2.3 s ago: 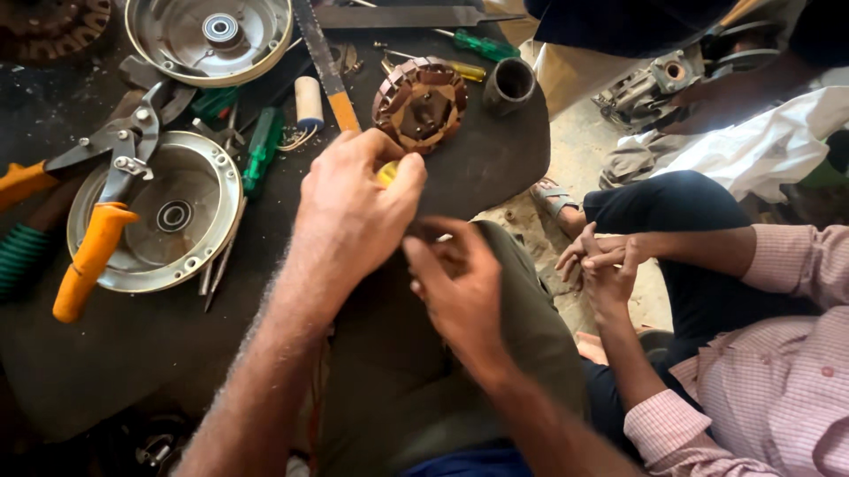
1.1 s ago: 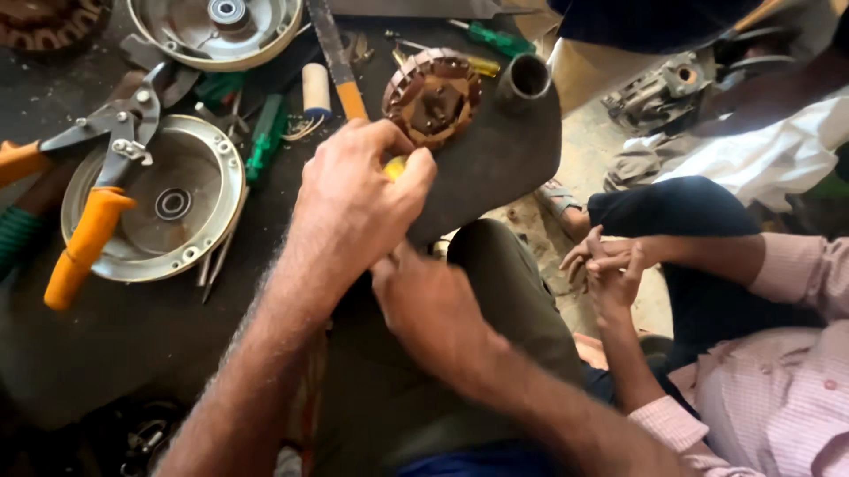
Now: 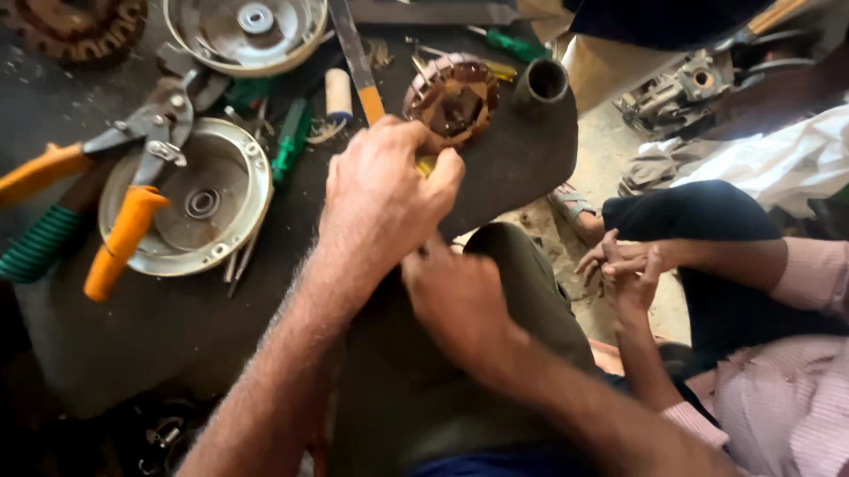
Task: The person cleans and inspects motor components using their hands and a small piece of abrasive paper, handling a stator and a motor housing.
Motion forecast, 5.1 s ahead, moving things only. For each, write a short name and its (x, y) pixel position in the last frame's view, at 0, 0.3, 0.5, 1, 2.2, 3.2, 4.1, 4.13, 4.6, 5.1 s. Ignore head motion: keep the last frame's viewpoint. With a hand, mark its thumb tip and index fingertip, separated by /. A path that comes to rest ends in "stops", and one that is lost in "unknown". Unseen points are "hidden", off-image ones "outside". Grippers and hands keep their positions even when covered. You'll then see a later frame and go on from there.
right hand: (410, 274)/(409, 266) (414, 274)/(412, 273) (419, 277)/(416, 267) (413, 277)/(412, 280) (409, 279)/(413, 285) (422, 271)/(415, 252) (423, 269)/(419, 254) (421, 267)/(418, 256) (414, 277)/(414, 274) (422, 274)/(417, 258)

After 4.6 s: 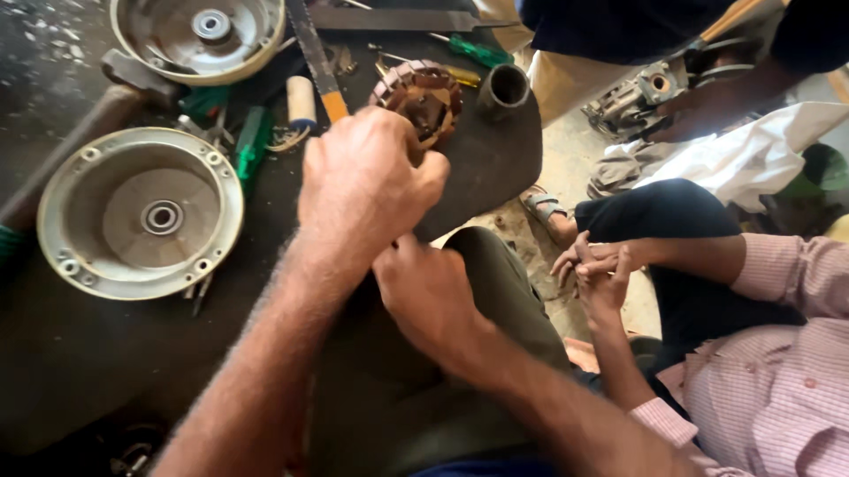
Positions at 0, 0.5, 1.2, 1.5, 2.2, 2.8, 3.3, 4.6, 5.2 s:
right hand: (393, 282)/(392, 279) (399, 279)/(393, 263) (410, 273)/(401, 244) (398, 226)/(420, 209) (389, 210)/(407, 208) (393, 206)/(400, 212) (391, 213)/(395, 217) (383, 214)/(395, 216) (383, 219)/(389, 229)

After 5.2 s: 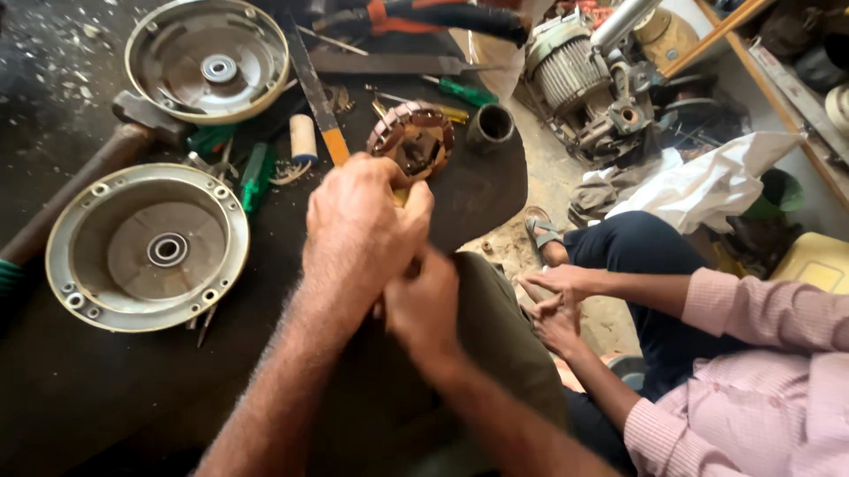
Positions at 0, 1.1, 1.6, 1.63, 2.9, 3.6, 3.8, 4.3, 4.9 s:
round slotted stator on a shaft: (411, 140) (412, 145) (415, 158) (416, 158) (421, 164) (415, 143) (410, 131) stops
left hand: (423, 190)/(400, 192) (418, 190)/(397, 191) (434, 197)/(409, 194) (435, 198)/(410, 194) (435, 204)/(411, 202) (426, 183)/(400, 187) stops
right hand: (378, 253)/(384, 263) (399, 246)/(423, 223) (390, 249)/(410, 217) (390, 246)/(411, 212) (393, 241)/(404, 198) (392, 229)/(396, 208) (395, 220)/(413, 189) (385, 226)/(398, 190) (403, 240)/(408, 240)

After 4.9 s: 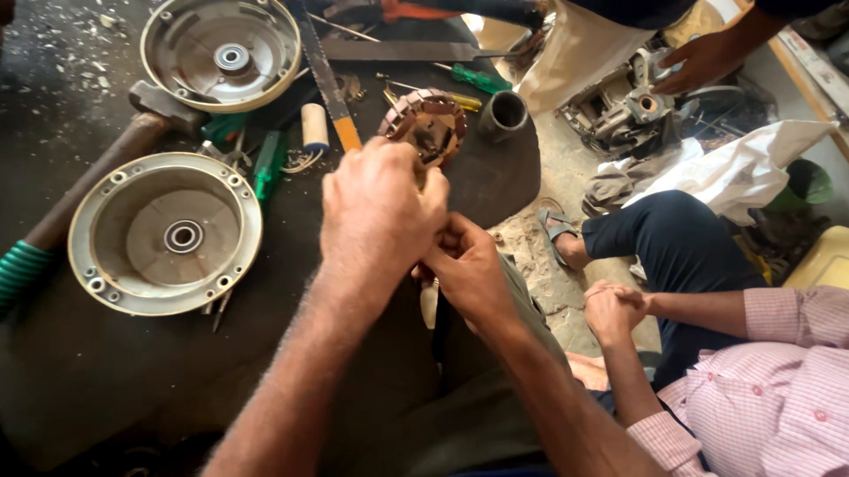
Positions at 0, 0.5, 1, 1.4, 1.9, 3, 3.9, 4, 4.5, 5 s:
round slotted stator on a shaft: (423, 127) (411, 130) (426, 137) (426, 128) (427, 130) (424, 129) (424, 137) (423, 132) (437, 140) (427, 154)
small piece of yellow abrasive paper: hidden hidden hidden (420, 183) (420, 187) (412, 184) (418, 193) (416, 186) (421, 207) (434, 222)
left hand: (434, 174)/(409, 179) (442, 184)/(412, 181) (441, 183)/(416, 185) (441, 181)/(416, 181) (441, 183)/(419, 180) (435, 177)/(411, 177) (438, 181)/(415, 179) (438, 183)/(415, 178) (449, 187)/(432, 165) (451, 230)/(424, 202)
right hand: (410, 234)/(416, 234) (374, 227)/(410, 199) (382, 223)/(431, 191) (398, 235)/(438, 205) (386, 240)/(423, 232) (397, 226)/(401, 230) (383, 231)/(385, 235) (380, 230)/(386, 240) (411, 251)/(408, 246) (398, 245)/(400, 258)

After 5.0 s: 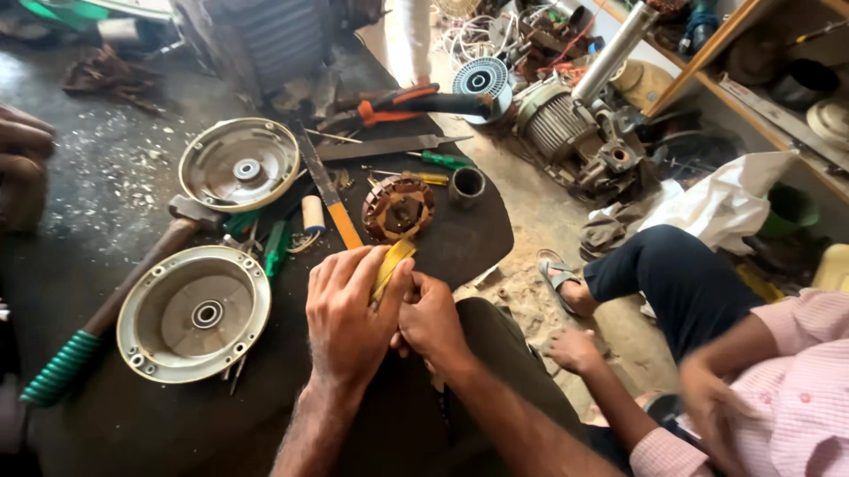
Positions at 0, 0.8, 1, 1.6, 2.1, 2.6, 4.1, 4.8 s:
round slotted stator on a shaft: (398, 209) (394, 197) (386, 192) (391, 195) (403, 193) (395, 193) stops
small piece of yellow abrasive paper: (394, 262) (377, 253) (376, 250) (384, 250) (391, 249) (385, 245) (376, 254) (374, 251)
left hand: (408, 267)/(386, 247) (392, 240)/(390, 232) (397, 242)/(391, 236) (399, 239)/(393, 237) (410, 235)/(403, 233) (404, 235)/(396, 232) (399, 241)/(391, 232) (398, 239)/(390, 233)
right hand: (382, 287)/(386, 299) (382, 281)/(385, 300) (362, 295)/(369, 309) (380, 288)/(379, 303) (391, 306)/(388, 305) (379, 289)/(379, 304) (377, 313)/(386, 327) (395, 335)/(396, 311)

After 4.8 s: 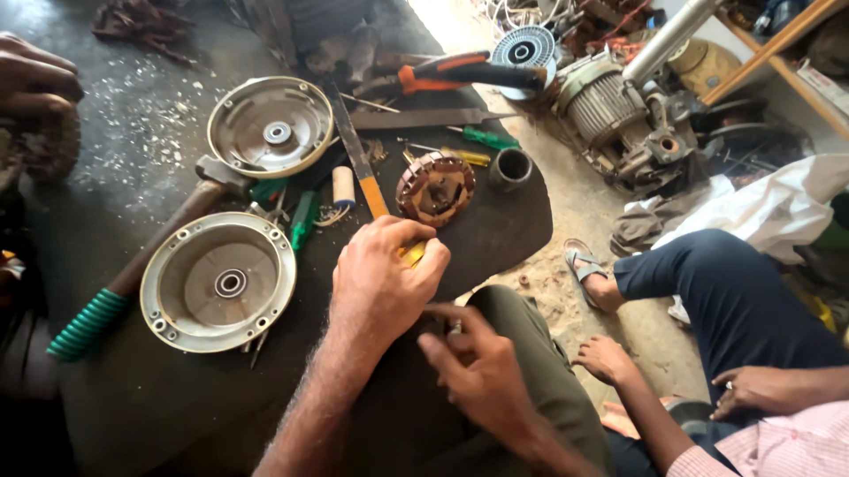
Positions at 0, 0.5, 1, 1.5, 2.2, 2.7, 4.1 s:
small piece of yellow abrasive paper: (413, 253) (414, 247) (424, 250) (419, 248) (419, 246) (420, 243) (427, 242)
right hand: (425, 341)/(427, 315) (409, 289)/(426, 285) (399, 291)/(408, 285) (403, 297)/(409, 292) (408, 278)/(413, 277) (408, 284)/(412, 279) (436, 285)/(450, 288)

